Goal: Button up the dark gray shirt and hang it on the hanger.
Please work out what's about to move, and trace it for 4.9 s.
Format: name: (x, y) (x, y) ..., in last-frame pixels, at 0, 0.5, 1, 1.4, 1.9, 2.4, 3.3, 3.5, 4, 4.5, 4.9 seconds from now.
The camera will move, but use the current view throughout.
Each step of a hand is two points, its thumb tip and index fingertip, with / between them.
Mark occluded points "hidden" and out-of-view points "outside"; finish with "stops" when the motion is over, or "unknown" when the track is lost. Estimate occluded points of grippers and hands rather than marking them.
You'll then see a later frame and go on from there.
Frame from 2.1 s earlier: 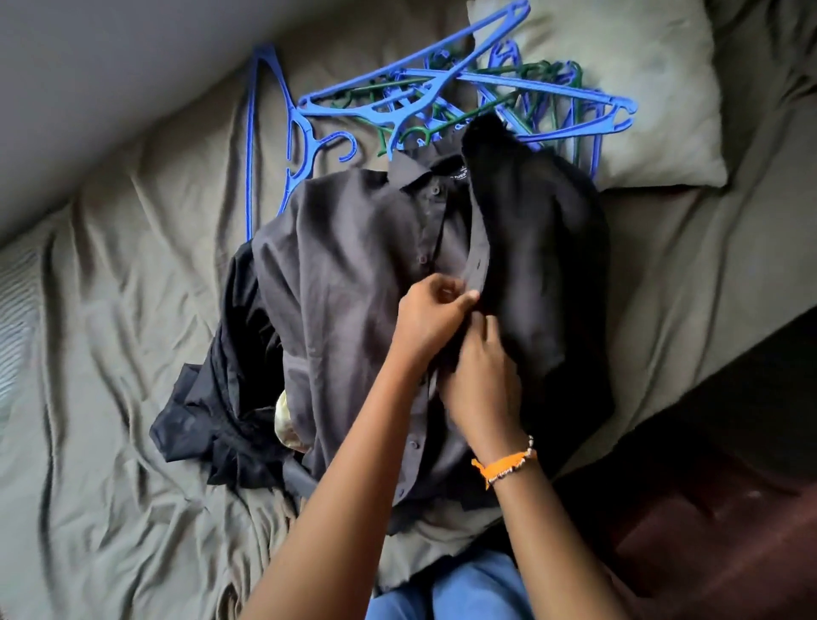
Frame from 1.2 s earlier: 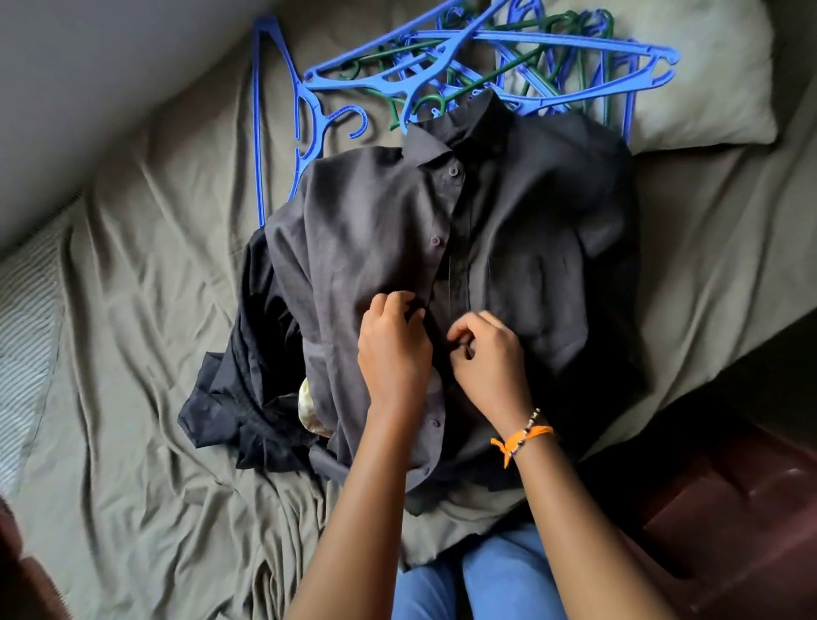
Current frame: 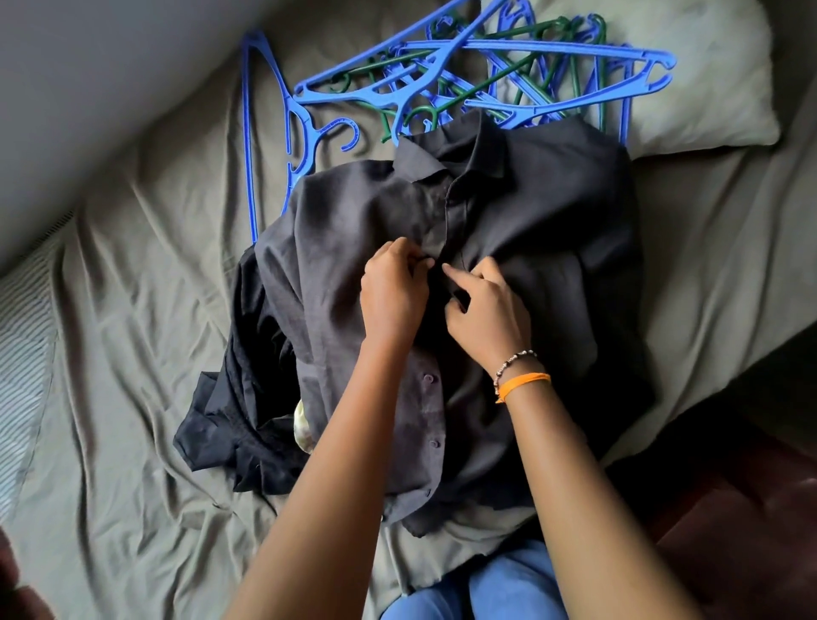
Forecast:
dark gray shirt: (449, 307) (452, 315) (454, 322) (451, 332) (451, 331) (450, 333) (451, 324) (452, 332) (453, 343) (452, 339) (456, 327)
left hand: (424, 258)/(420, 255) (408, 350)/(401, 330) (414, 315)/(412, 312) (438, 306)/(442, 314) (442, 313)/(442, 324) (441, 320)/(442, 328) (444, 372)/(439, 372) (444, 390)/(447, 396) (447, 400)/(452, 408) (448, 390)/(451, 404) (439, 450)/(438, 443)
right hand: (453, 298)/(444, 262) (466, 334)/(469, 324) (466, 303)/(462, 304) (452, 313)/(454, 312) (465, 319)/(453, 318) (437, 326)/(449, 325) (474, 381)/(476, 384) (465, 391)/(469, 392) (470, 401)/(459, 405) (459, 397)/(460, 400) (482, 444)/(497, 419)

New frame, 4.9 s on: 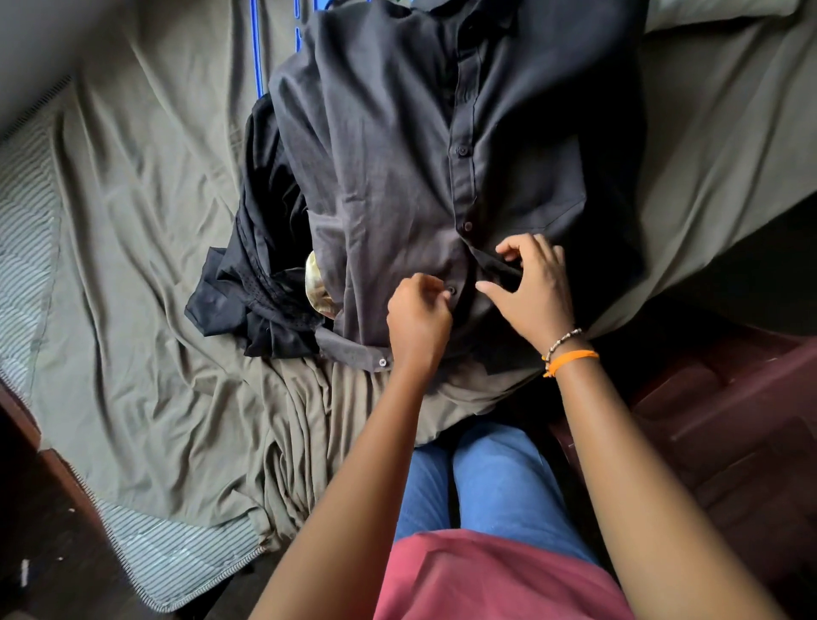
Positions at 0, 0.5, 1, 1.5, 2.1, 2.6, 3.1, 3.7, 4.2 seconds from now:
dark gray shirt: (465, 166) (462, 179) (460, 184) (458, 186) (457, 189) (462, 209) (458, 229) (457, 247) (452, 252)
left hand: (442, 290)/(441, 287) (449, 269)/(439, 276) (452, 299)/(457, 308) (447, 296)/(454, 303) (433, 313)/(446, 310) (456, 336)/(449, 336) (450, 366)/(450, 372) (449, 367)/(452, 375) (442, 366)/(448, 377)
right hand: (482, 284)/(498, 260) (481, 296)/(486, 297) (464, 300)/(465, 298) (457, 302)/(457, 301) (478, 301)/(483, 292) (494, 348)/(488, 345) (467, 363)/(472, 355) (466, 375)/(461, 366) (449, 373)/(455, 368)

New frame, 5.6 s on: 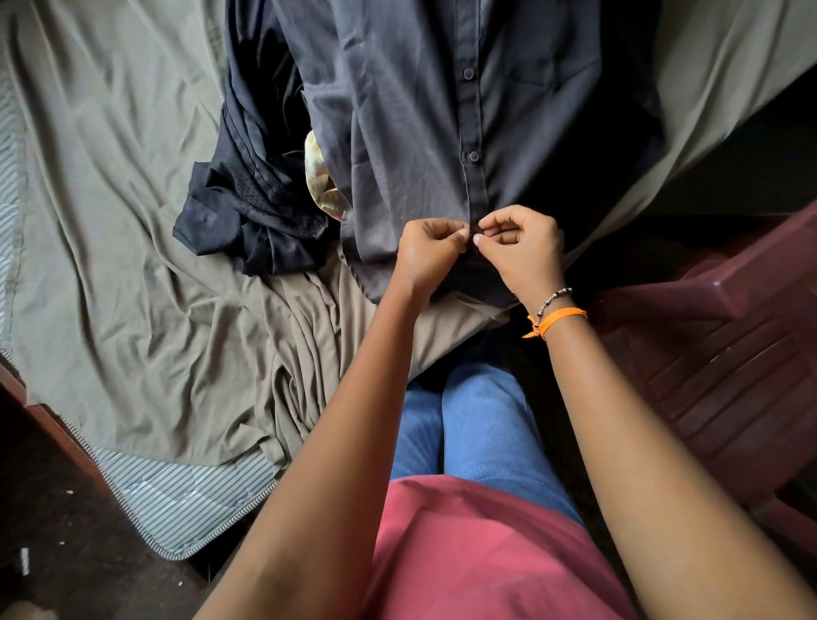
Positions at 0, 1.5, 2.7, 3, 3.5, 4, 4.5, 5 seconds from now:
dark gray shirt: (472, 89) (470, 103) (472, 115) (473, 109) (475, 108) (474, 117) (476, 124) (471, 126)
left hand: (465, 232)/(475, 237) (439, 248)/(438, 256) (442, 271)/(450, 256) (456, 274)/(456, 265) (443, 287)/(450, 278) (469, 299)/(469, 299) stops
right hand: (478, 238)/(481, 227) (519, 258)/(542, 240) (483, 275)/(466, 266) (472, 277)/(467, 259) (501, 284)/(514, 268) (485, 299)/(508, 288) (477, 303)/(498, 287) (474, 303)/(492, 287)

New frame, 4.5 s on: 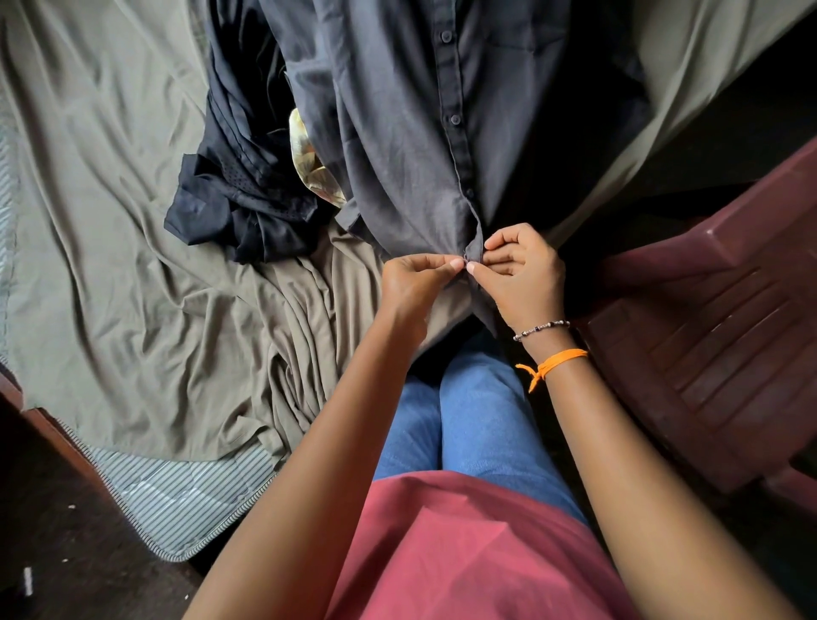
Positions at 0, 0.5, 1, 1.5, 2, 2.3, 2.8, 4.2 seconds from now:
right hand: (468, 266)/(487, 247) (465, 267)/(481, 247) (460, 267)/(470, 250) (460, 267)/(463, 259) (473, 256)/(466, 248) (462, 263)/(467, 254) (477, 261)/(474, 259) (476, 269)/(481, 270)

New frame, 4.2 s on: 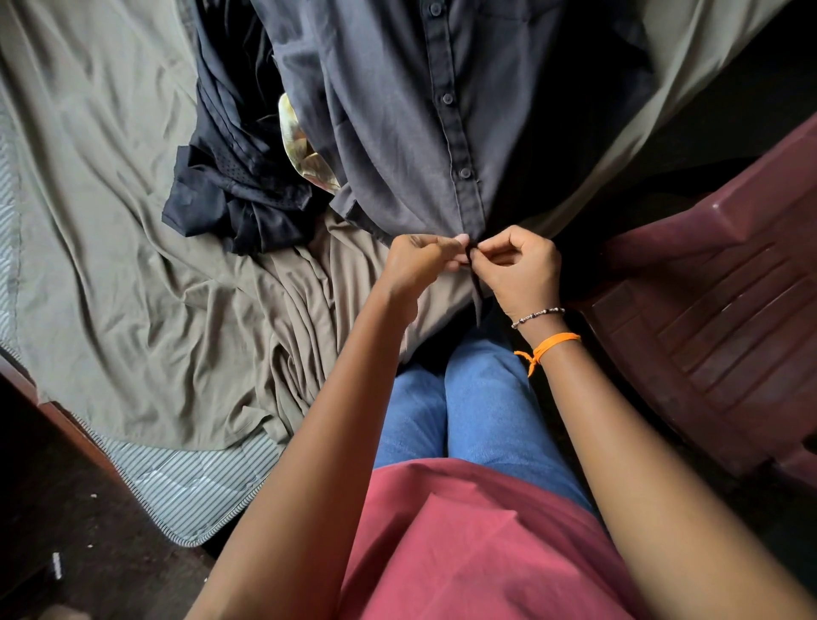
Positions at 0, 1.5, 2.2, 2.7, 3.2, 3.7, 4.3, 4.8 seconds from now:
dark gray shirt: (449, 64) (442, 60) (440, 64) (443, 72) (448, 67) outside outside outside
left hand: (465, 247)/(469, 253) (463, 230)/(459, 237) (456, 234)/(459, 239) (463, 241)/(466, 241) (460, 245)/(460, 245) (451, 43)/(470, 26) outside outside
right hand: (472, 253)/(476, 253) (460, 240)/(465, 234) (471, 231)/(473, 229) (475, 235)/(476, 235) (473, 242)/(472, 239) (480, 48)/(467, 35) outside outside

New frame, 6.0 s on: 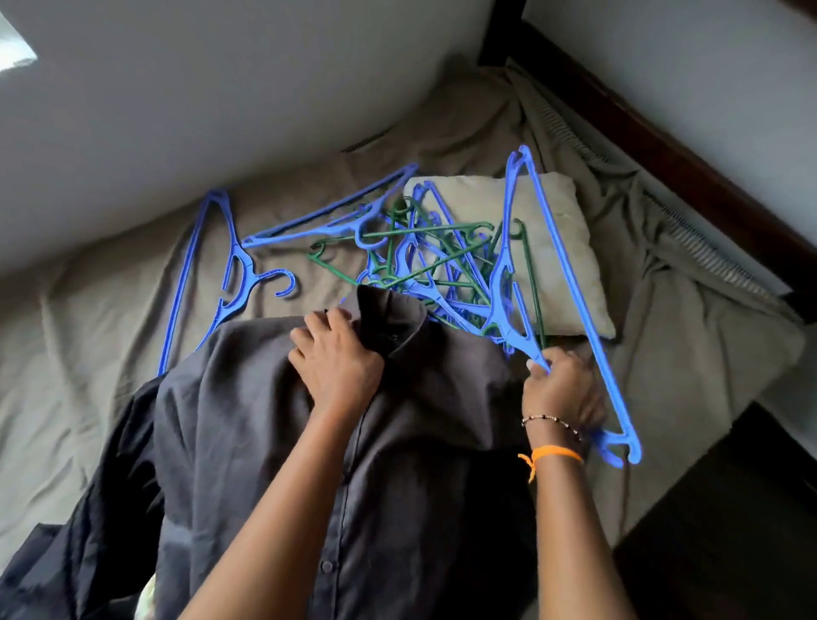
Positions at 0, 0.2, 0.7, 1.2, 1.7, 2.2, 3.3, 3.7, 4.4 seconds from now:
blue plastic hanger: (543, 307) (542, 316) (489, 284) (544, 284) (542, 305) (544, 274) (497, 292) (492, 319) (501, 343)
green plastic hanger: hidden hidden (393, 263) (407, 274) (400, 289) (402, 303) (390, 289) (366, 239) (381, 244)
left hand: (354, 346)/(342, 319) (353, 359)/(351, 323) (422, 322)/(437, 283) (437, 323)/(438, 325) (447, 324)/(448, 322) (451, 366)/(466, 306) (452, 292)/(458, 286) (436, 261)/(440, 257) (449, 279)/(458, 266)
right hand: (541, 364)/(540, 361) (518, 384)/(518, 381) (501, 359)/(502, 351) (512, 367)/(518, 359) (506, 355)/(504, 356) (529, 321)/(527, 311) (489, 312)/(476, 317) (494, 358)/(473, 354) (539, 392)/(512, 386)

